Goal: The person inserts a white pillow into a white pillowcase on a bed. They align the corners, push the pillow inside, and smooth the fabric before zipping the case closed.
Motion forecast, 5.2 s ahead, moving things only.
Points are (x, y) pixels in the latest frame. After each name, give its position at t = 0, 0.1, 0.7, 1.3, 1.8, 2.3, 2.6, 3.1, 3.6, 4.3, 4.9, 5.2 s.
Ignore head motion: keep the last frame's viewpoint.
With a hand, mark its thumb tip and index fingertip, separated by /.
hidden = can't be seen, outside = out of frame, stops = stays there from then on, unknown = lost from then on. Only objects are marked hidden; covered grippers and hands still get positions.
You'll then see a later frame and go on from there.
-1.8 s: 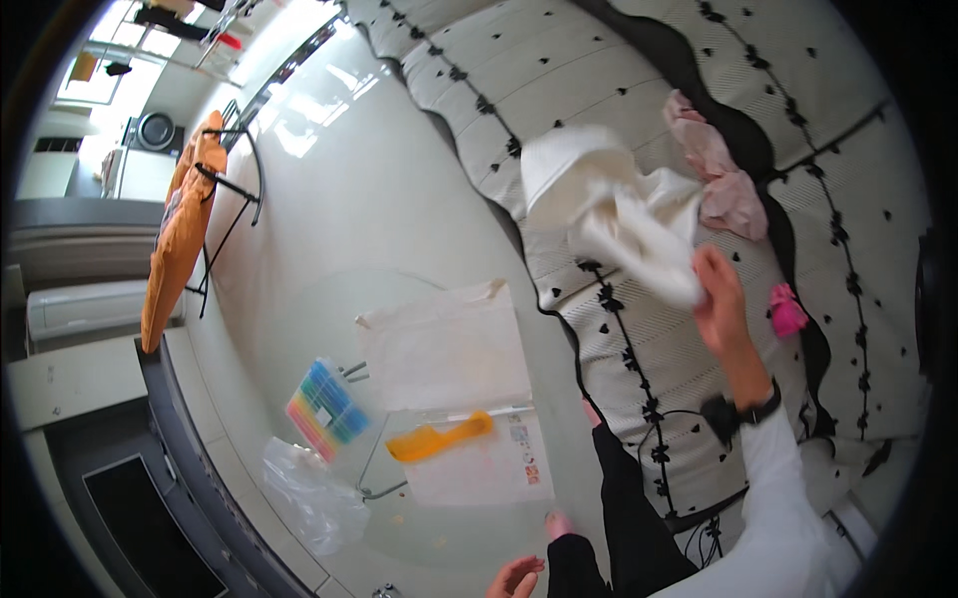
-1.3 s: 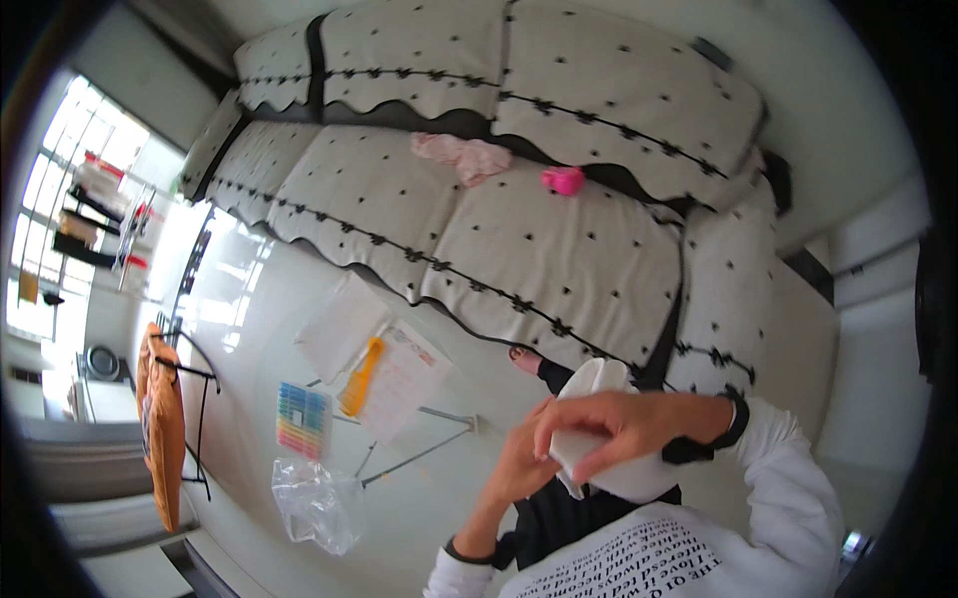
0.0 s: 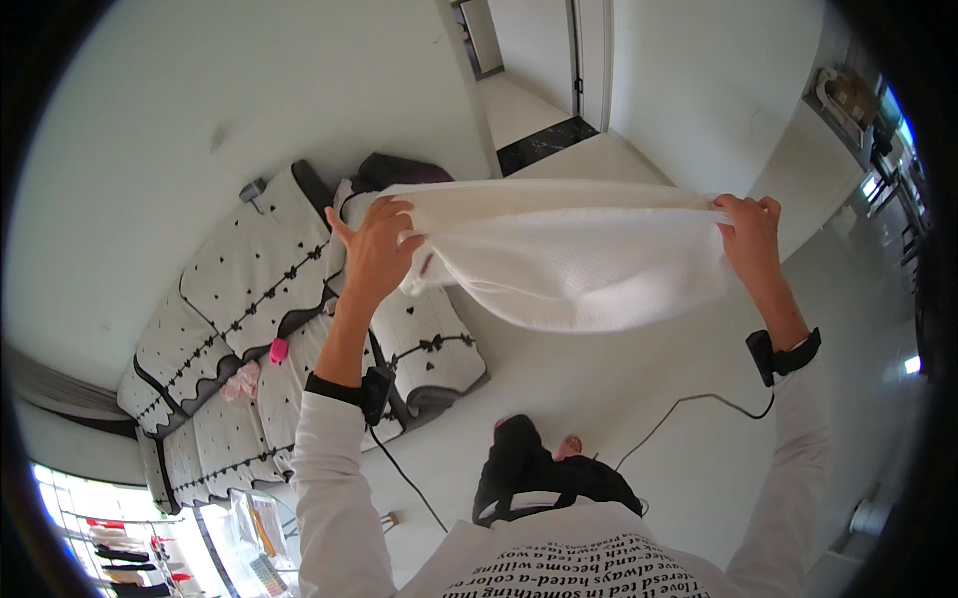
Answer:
white quilted pillowcase: (566, 251) (578, 246) (556, 121) (558, 48) (550, 33) (485, 19) (447, 36) (403, 54) (374, 36) (356, 49) (300, 67) (321, 84)
left hand: (417, 241)/(410, 231) (446, 208)/(441, 201) (548, 47)/(559, 54) (539, 11)/(533, 18) outside outside outside outside/(388, 0) (351, 16)/(352, 20) (327, 28)/(327, 30) (286, 53)/(286, 53) (320, 78)/(322, 78)
right hand: (725, 220)/(720, 208) (730, 197)/(726, 185) (631, 91)/(630, 84) (584, 5)/(582, 10) outside (527, 20)/(526, 20) (485, 27)/(481, 28) (427, 24)/(425, 25) outside (362, 7)/(364, 8) (317, 26)/(316, 26) (339, 50)/(337, 51)

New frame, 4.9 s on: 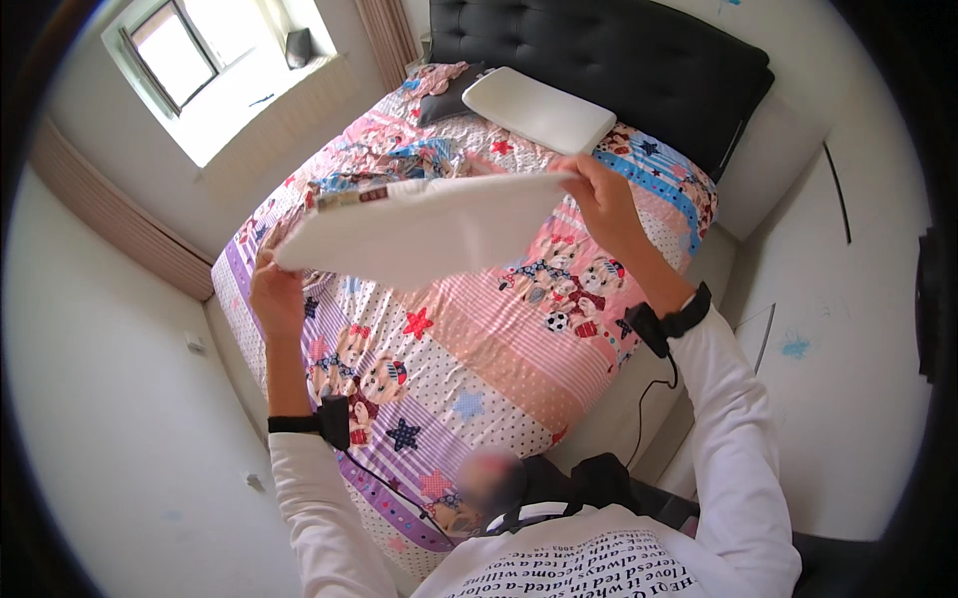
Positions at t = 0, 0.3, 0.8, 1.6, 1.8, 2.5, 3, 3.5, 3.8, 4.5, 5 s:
white quilted pillowcase: (424, 227) (475, 275) (480, 338) (471, 320) stops
white foam pillow: (539, 109) (539, 109) (539, 109) (550, 107) (568, 92) (545, 282) (546, 276) (560, 266) (560, 277) stops
left hand: (274, 264)/(279, 261) (401, 348)/(400, 357) (482, 436)/(481, 443) (551, 330)/(547, 342) (554, 316)/(553, 327) (523, 361)/(524, 372) (531, 354)/(520, 356) (545, 355)/(535, 352) (536, 352)/(523, 355) (535, 364)/(519, 359) (518, 354)/(513, 350)
right hand: (567, 185)/(566, 180) (567, 297)/(562, 292) (597, 280)/(596, 280) (591, 123)/(592, 123) (584, 114)/(581, 109) (629, 357)/(609, 352) (603, 282)/(614, 273) (625, 276)/(629, 264) (624, 291)/(632, 277) (622, 289)/(629, 284) (621, 276)/(623, 275)

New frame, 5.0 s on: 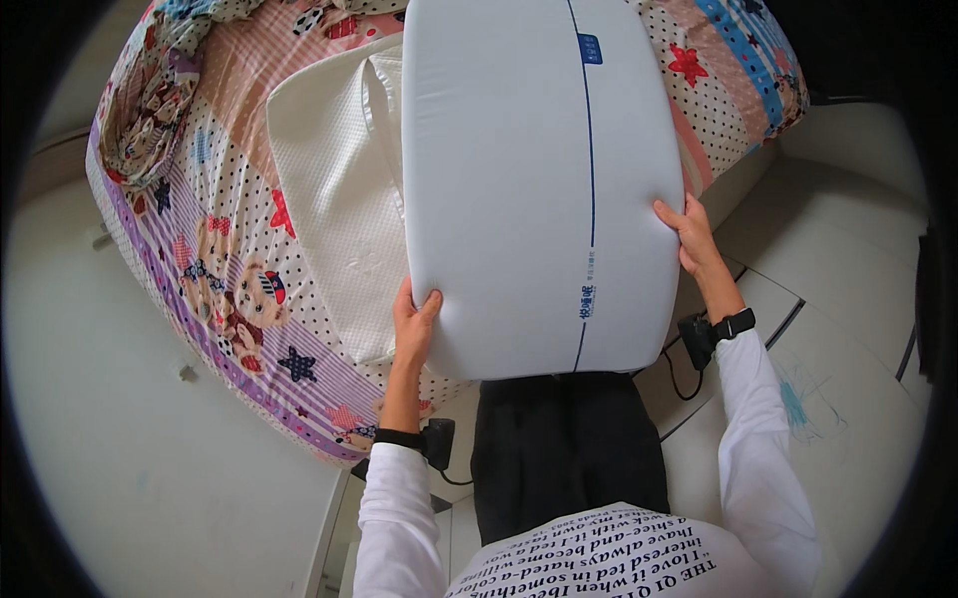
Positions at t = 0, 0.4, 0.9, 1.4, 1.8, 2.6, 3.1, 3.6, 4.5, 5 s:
white quilted pillowcase: (352, 202) (352, 202) (352, 202) (352, 202) (352, 202) (352, 202) (406, 192) (433, 149) (424, 137) (405, 159)
white foam pillow: (542, 179) (645, 167) (465, 185) (435, 188) (513, 194) (567, 177) (670, 164) (690, 188) (462, 313) (586, 259)
left hand: (438, 292)/(433, 275) (500, 278)/(498, 261) (455, 327)/(482, 308) (357, 346)/(352, 317) (470, 325)/(472, 304) (583, 282)/(575, 233) (505, 228)/(481, 212) (529, 231)/(542, 195) (383, 351)/(378, 321) (474, 259)/(477, 235)
right hand: (656, 201)/(655, 188) (780, 204)/(785, 178) (499, 353)/(474, 303) (549, 174)/(585, 128) (641, 167)/(619, 110) (570, 216)/(578, 197) (688, 226)/(705, 201) (727, 277)/(723, 255) (567, 352)/(554, 339) (644, 321)/(632, 291)

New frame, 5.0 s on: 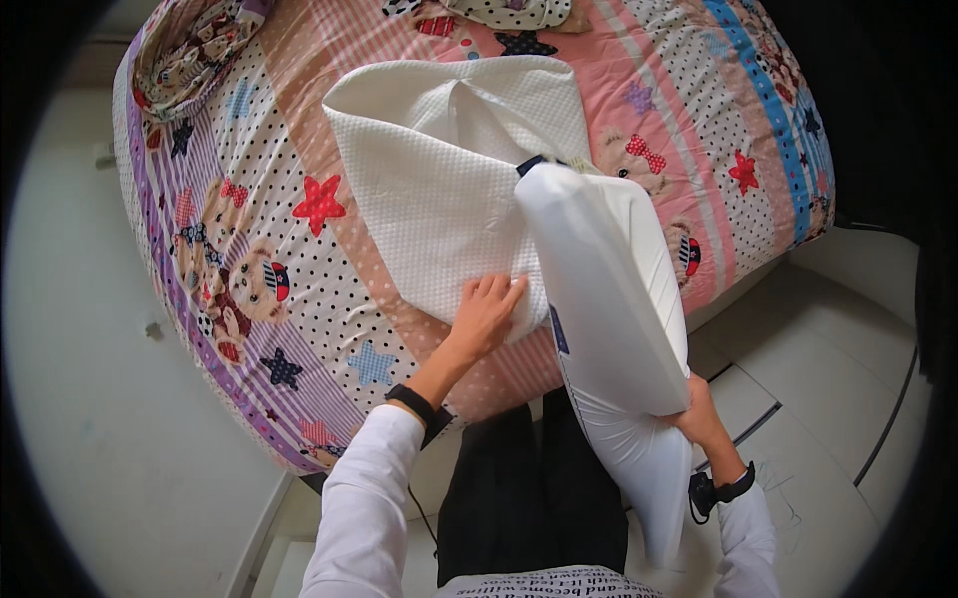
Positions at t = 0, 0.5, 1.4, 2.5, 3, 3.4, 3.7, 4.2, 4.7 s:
white quilted pillowcase: (457, 187) (441, 216) (485, 105) (339, 180) (290, 162) (290, 162) (290, 162) (290, 162) (344, 73)
white foam pillow: (617, 344) (610, 332) (520, 293) (495, 267) (467, 240) (440, 223) (442, 213) (422, 201) (416, 193)
left hand: (502, 312)/(513, 289) (407, 389)/(411, 379) (360, 264)/(354, 243) (498, 219)/(518, 158) (420, 284)/(383, 247) (490, 290)/(396, 264) (429, 243)/(333, 237) (436, 213)/(429, 132) (432, 219)/(448, 139)
right hand: (656, 413)/(652, 383) (646, 417)/(640, 389) (567, 347)/(564, 336) (489, 304)/(488, 294) (437, 258)/(437, 240) (397, 243)/(398, 199) (446, 235)/(404, 203) (472, 130)/(458, 139) (427, 122)/(420, 125)

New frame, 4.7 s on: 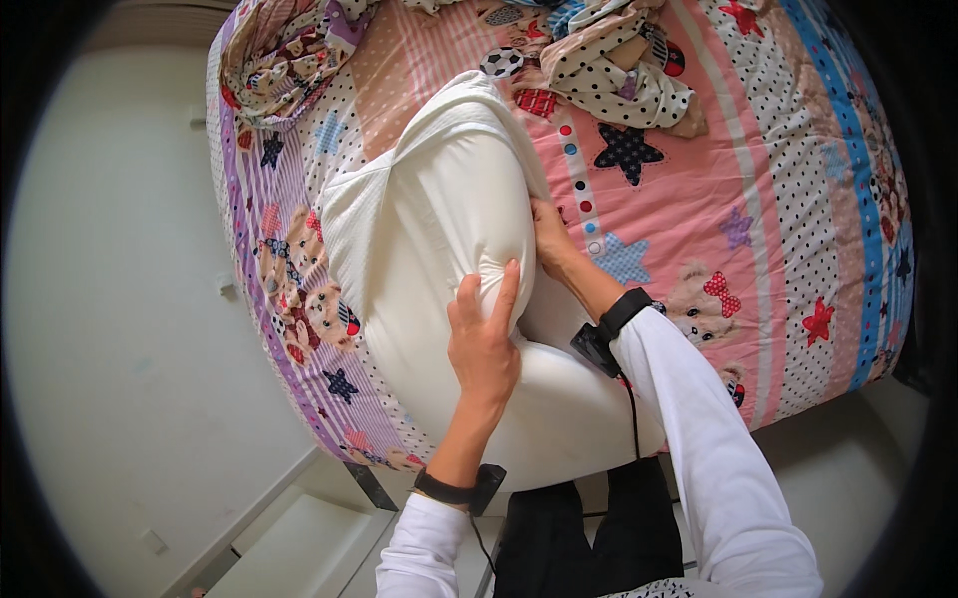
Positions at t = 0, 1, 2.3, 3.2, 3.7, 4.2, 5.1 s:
white quilted pillowcase: (434, 135) (466, 190) (366, 249) (319, 260) (332, 347) (266, 318) (319, 331)
white foam pillow: (476, 314) (495, 326) (534, 255) (431, 375) (461, 407) (393, 362) (402, 379)
left hand: (488, 336)/(517, 268) (453, 418)/(425, 399) (459, 313)/(451, 280) (422, 418)/(404, 399) (430, 484)/(422, 469) (382, 406)/(352, 394) (440, 487)/(444, 482)
right hand: (511, 211)/(505, 209) (604, 409)/(616, 362) (713, 375)/(735, 344) (530, 505)/(482, 478) (516, 517)/(497, 492) (444, 459)/(423, 425) (462, 463)/(426, 438)

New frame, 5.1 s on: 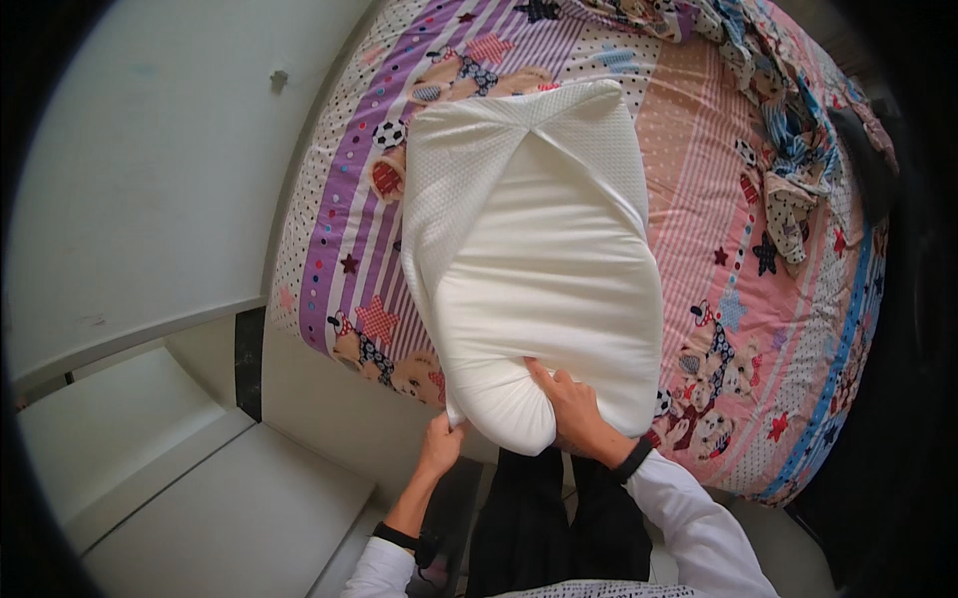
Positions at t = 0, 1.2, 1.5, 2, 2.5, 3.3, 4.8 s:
white quilted pillowcase: (472, 172) (456, 190) (449, 207) (451, 221) (442, 229) (468, 195) (545, 155)
white foam pillow: (546, 284) (527, 268) (527, 279) (517, 310) (531, 302) (533, 290) (561, 298)
left hand: (467, 425)/(470, 420) (512, 348)/(514, 341) (498, 386)/(497, 378) (463, 375)/(473, 355) (508, 361)/(512, 337) (463, 384)/(467, 368) (484, 223)/(484, 198)
right hand: (551, 404)/(533, 360) (567, 352)/(536, 335) (538, 364)/(520, 356) (572, 327)/(524, 301) (592, 273)/(551, 243) (545, 404)/(495, 369) (636, 254)/(656, 235)

